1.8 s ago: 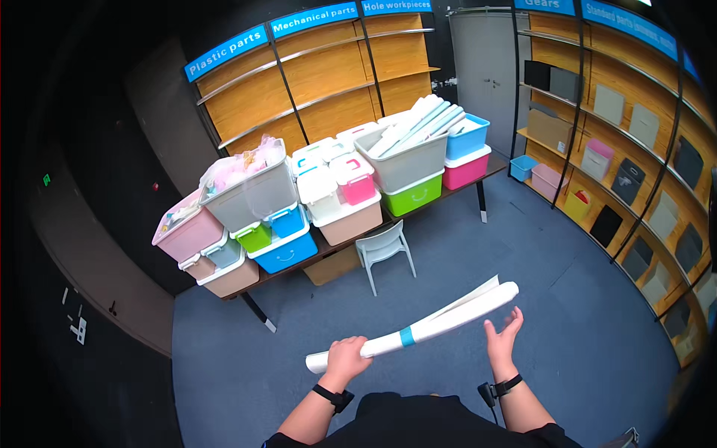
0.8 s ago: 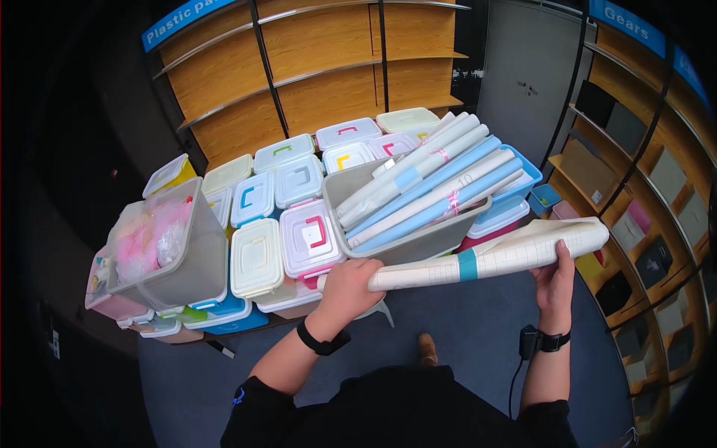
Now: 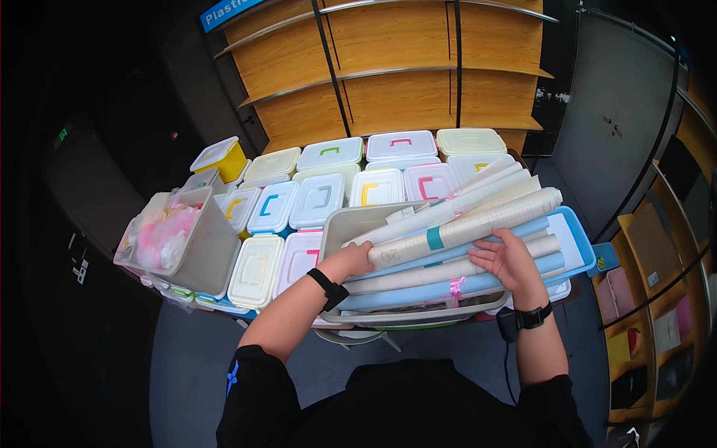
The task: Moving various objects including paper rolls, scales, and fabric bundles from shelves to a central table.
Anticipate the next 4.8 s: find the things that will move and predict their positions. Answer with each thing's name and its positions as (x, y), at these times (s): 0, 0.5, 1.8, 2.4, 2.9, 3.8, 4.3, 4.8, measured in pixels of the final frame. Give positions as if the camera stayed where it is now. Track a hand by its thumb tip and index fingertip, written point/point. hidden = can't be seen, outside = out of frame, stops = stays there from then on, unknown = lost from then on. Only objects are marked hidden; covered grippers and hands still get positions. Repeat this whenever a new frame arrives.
cream paper roll with teal tape: (441, 235) (427, 239) hidden hidden hidden hidden hidden hidden
left hand: (373, 268)/(370, 250) (306, 336)/(306, 332) outside outside unknown
right hand: (494, 230)/(485, 227) (377, 322)/(374, 325) (255, 388)/(256, 385) (218, 445)/(220, 442) outside unknown

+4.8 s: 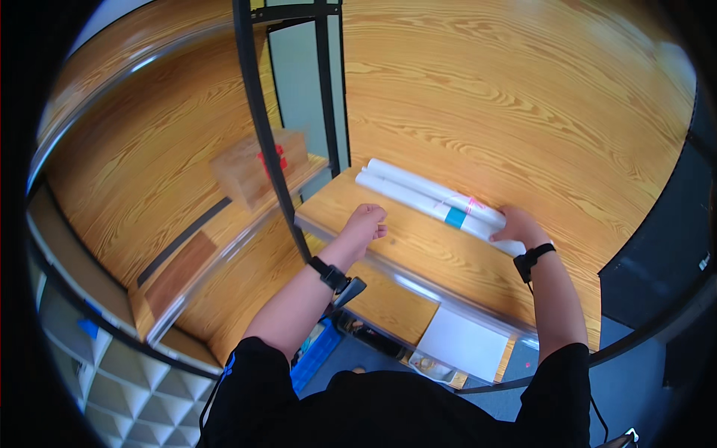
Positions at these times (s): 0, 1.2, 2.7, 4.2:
pair of white paper rolls with teal tape and pink ribbon: (446, 206) (444, 231) hidden hidden
left hand: (383, 211)/(380, 209) (413, 194)/(436, 195) unknown
right hand: (495, 240)/(499, 212) (503, 321)/(515, 291) unknown

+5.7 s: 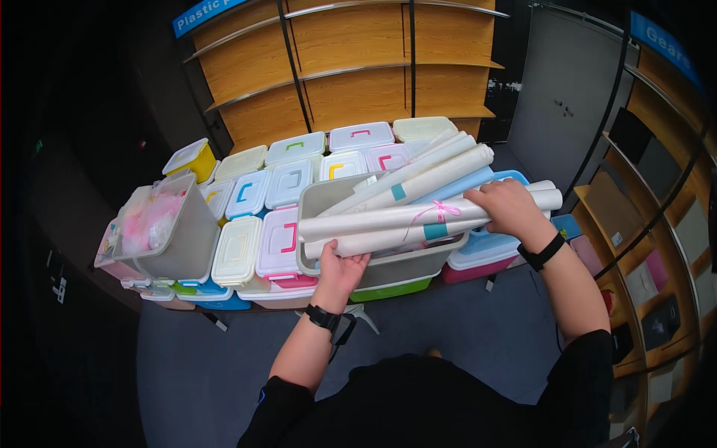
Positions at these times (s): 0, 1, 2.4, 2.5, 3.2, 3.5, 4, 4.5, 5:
pair of white paper rolls with teal tape and pink ribbon: (426, 222) (412, 214) hidden hidden hidden hidden hidden hidden hidden
left hand: (337, 242)/(353, 235) (345, 305)/(354, 307) (425, 404)/(421, 404) (428, 411)/(424, 410) outside outside outside outside unknown
right hand: (493, 220)/(475, 199) (438, 264)/(437, 259) outside outside outside outside outside unknown

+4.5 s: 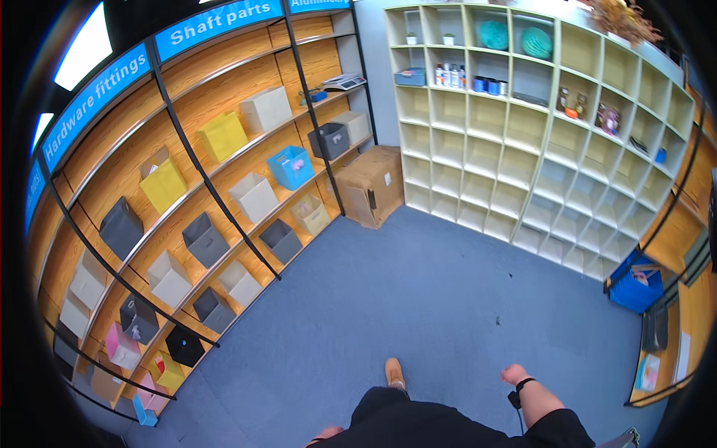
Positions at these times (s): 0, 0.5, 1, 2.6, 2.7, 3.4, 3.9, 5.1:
white digital scale with tray: (343, 82) (343, 82) (343, 82) (347, 94) (347, 94) (346, 95) (350, 96) (342, 139)
left hand: (343, 430)/(341, 427) (329, 339)/(331, 341) (333, 302)/(332, 304) (344, 88)/(332, 90) (343, 88)/(331, 90) (340, 86)/(341, 88) (342, 86)/(344, 88) (330, 135)/(329, 138)
right hand: (502, 375)/(502, 380) (474, 329)/(474, 336) (468, 299)/(470, 302) (370, 82)/(371, 86) (369, 82)/(371, 86) (369, 80)/(364, 84) (375, 83)/(368, 83) (367, 121)/(361, 125)

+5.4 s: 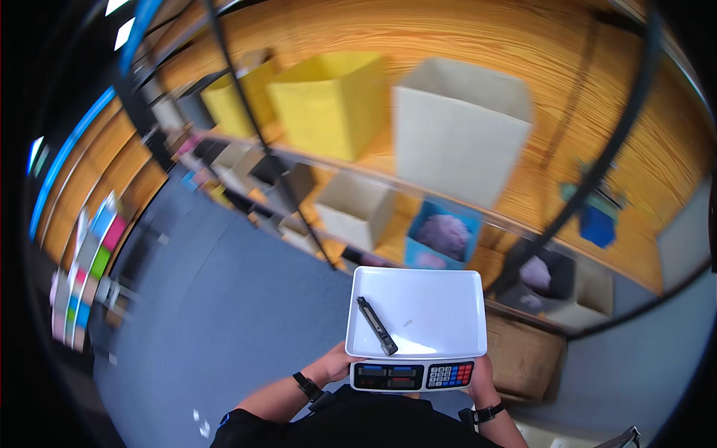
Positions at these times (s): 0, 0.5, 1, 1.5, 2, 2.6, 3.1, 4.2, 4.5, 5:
white digital scale with tray: (416, 326) (235, 305) (172, 278) (144, 247) (136, 214) (133, 190) (130, 192) (132, 213) stops
left hand: (367, 356)/(376, 340) (231, 347)/(236, 335) (173, 314)/(177, 309) (146, 274)/(149, 273) (135, 233)/(138, 234) (132, 203)/(134, 206) (131, 202)/(132, 204) (140, 213)/(142, 216) stops
right hand: (479, 346)/(465, 344) (298, 288)/(295, 291) (210, 261)/(211, 268) (167, 229)/(170, 236) (157, 202)/(159, 206) (150, 181)/(151, 184) (143, 183)/(143, 186) (137, 207)/(138, 212) stops

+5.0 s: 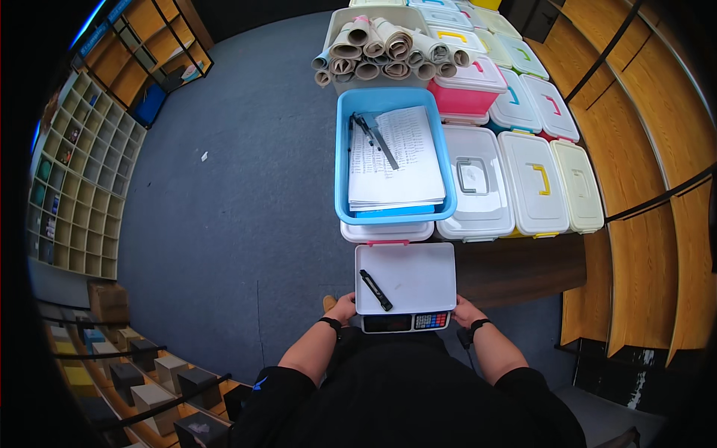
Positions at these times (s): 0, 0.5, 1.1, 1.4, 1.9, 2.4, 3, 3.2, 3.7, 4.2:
left hand: (369, 303)/(367, 296) (365, 304)/(365, 295) (293, 337)/(295, 337) (249, 362)/(252, 364) (235, 366)/(239, 366) (214, 370)/(220, 368) (153, 335)/(156, 336) (126, 319)/(128, 318) (132, 311)/(135, 313) (116, 313)/(118, 313)
right hand: (442, 302)/(441, 294) (439, 300)/(439, 293) (453, 314)/(456, 316) (408, 335)/(411, 333) (290, 273)/(295, 272) (185, 245)/(188, 244) (154, 240)/(159, 238) (150, 234)/(154, 233) (125, 231)/(127, 231) (106, 247)/(108, 248)

